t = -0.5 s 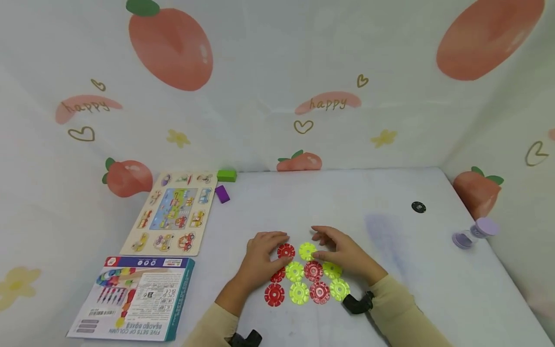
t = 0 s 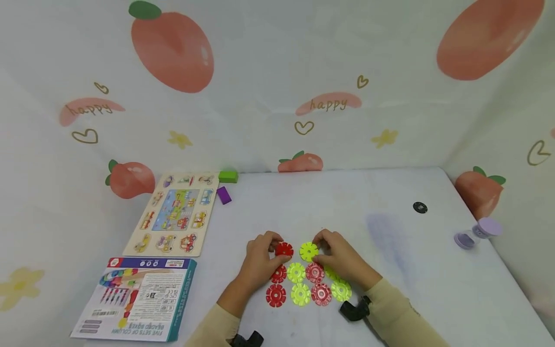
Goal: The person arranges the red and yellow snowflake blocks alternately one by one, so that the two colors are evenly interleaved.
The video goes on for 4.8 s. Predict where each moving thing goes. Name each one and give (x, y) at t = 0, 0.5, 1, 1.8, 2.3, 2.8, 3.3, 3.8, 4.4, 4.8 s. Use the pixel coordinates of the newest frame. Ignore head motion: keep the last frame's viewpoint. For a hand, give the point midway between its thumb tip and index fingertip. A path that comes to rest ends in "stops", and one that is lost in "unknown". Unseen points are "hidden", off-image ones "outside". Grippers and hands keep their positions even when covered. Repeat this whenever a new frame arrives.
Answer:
red snowflake block: (284, 251) (261, 217) (249, 207) (245, 206) (244, 208) hidden hidden hidden (246, 206) (246, 206)
yellow snowflake block: (309, 251) (313, 228) (281, 210) (264, 202) stops
left hand: (284, 250) (259, 218) (255, 219) stops
right hand: (310, 252) (315, 228) (282, 213) (267, 217) (263, 218) unknown

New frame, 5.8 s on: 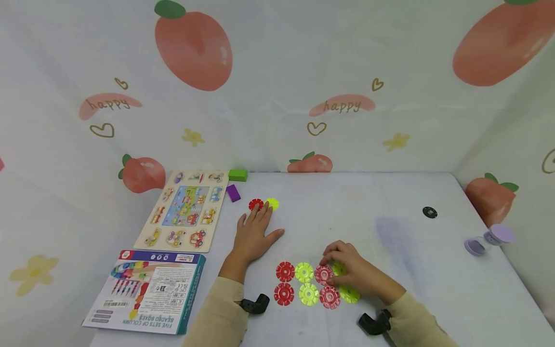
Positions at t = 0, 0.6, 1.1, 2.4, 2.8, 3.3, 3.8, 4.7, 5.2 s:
red snowflake block: (323, 274) (309, 226) (296, 204) (285, 202) stops
right hand: (321, 276) (308, 224) (297, 206) (280, 216) (278, 213) (276, 213) (274, 201) (346, 254) (342, 266)

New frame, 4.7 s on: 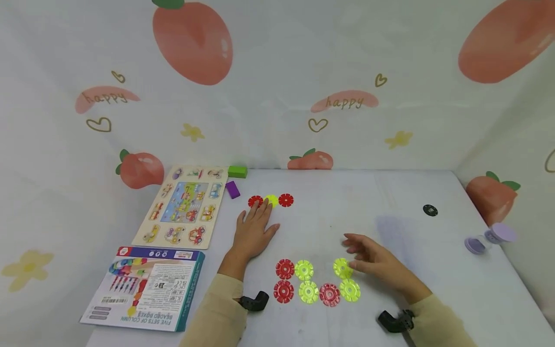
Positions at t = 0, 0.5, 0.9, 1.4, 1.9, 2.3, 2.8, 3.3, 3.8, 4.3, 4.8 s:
yellow snowflake block: (343, 268) (344, 264) (322, 218) (309, 202) (305, 200) stops
right hand: (346, 251) (342, 264) (321, 216) (310, 203) (298, 212) (297, 214) (295, 216) (293, 215) (319, 211) (337, 278) (330, 288)

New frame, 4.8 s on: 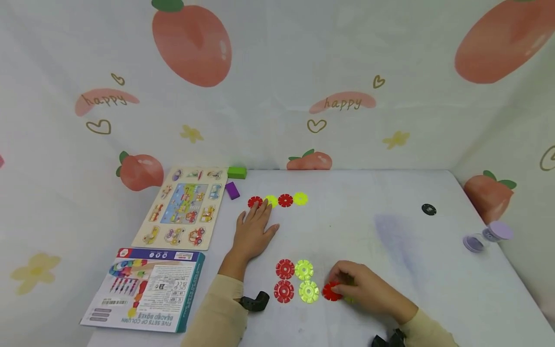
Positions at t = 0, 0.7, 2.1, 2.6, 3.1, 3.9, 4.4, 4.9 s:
red snowflake block: (332, 290) (325, 201) hidden hidden (315, 198) stops
yellow snowflake block: (350, 290) (350, 290) (350, 290) (350, 290) (350, 290) (351, 289) (342, 229) (335, 199)
right hand: (330, 287) (327, 201) unknown

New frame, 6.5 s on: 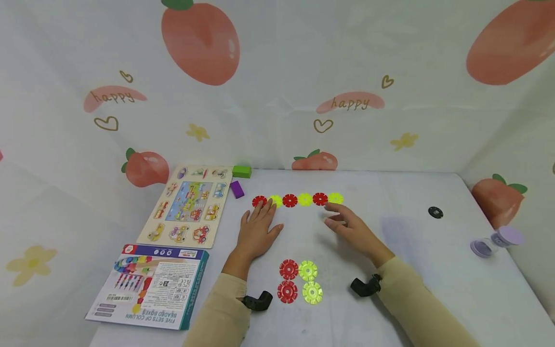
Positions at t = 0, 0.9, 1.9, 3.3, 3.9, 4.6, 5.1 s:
red snowflake block: (289, 269) (296, 268) (321, 229) (350, 198) stops
yellow snowflake block: (308, 270) (308, 270) (308, 270) (308, 270) (308, 270) (310, 268) (356, 210)
right hand: (322, 216) (284, 273) (322, 228) (346, 209) (333, 222) (308, 269) (356, 207)

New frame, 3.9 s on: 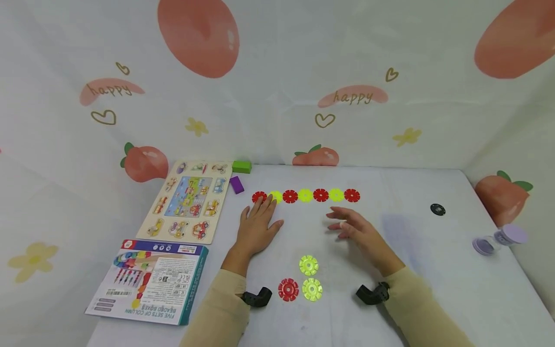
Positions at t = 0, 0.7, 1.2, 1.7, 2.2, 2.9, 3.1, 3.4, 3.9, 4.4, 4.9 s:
yellow snowflake block: (309, 265) (310, 265) (357, 207) (371, 196) stops
red snowflake block: (288, 289) (288, 289) (288, 289) (288, 289) (288, 289) (288, 289) (288, 289) (288, 289) (288, 289) (299, 273) (376, 200)
right hand: (333, 219) (308, 266) (357, 204) (376, 194) (365, 209) (362, 209) (357, 204) (343, 217) (287, 289) (299, 272) (380, 199)

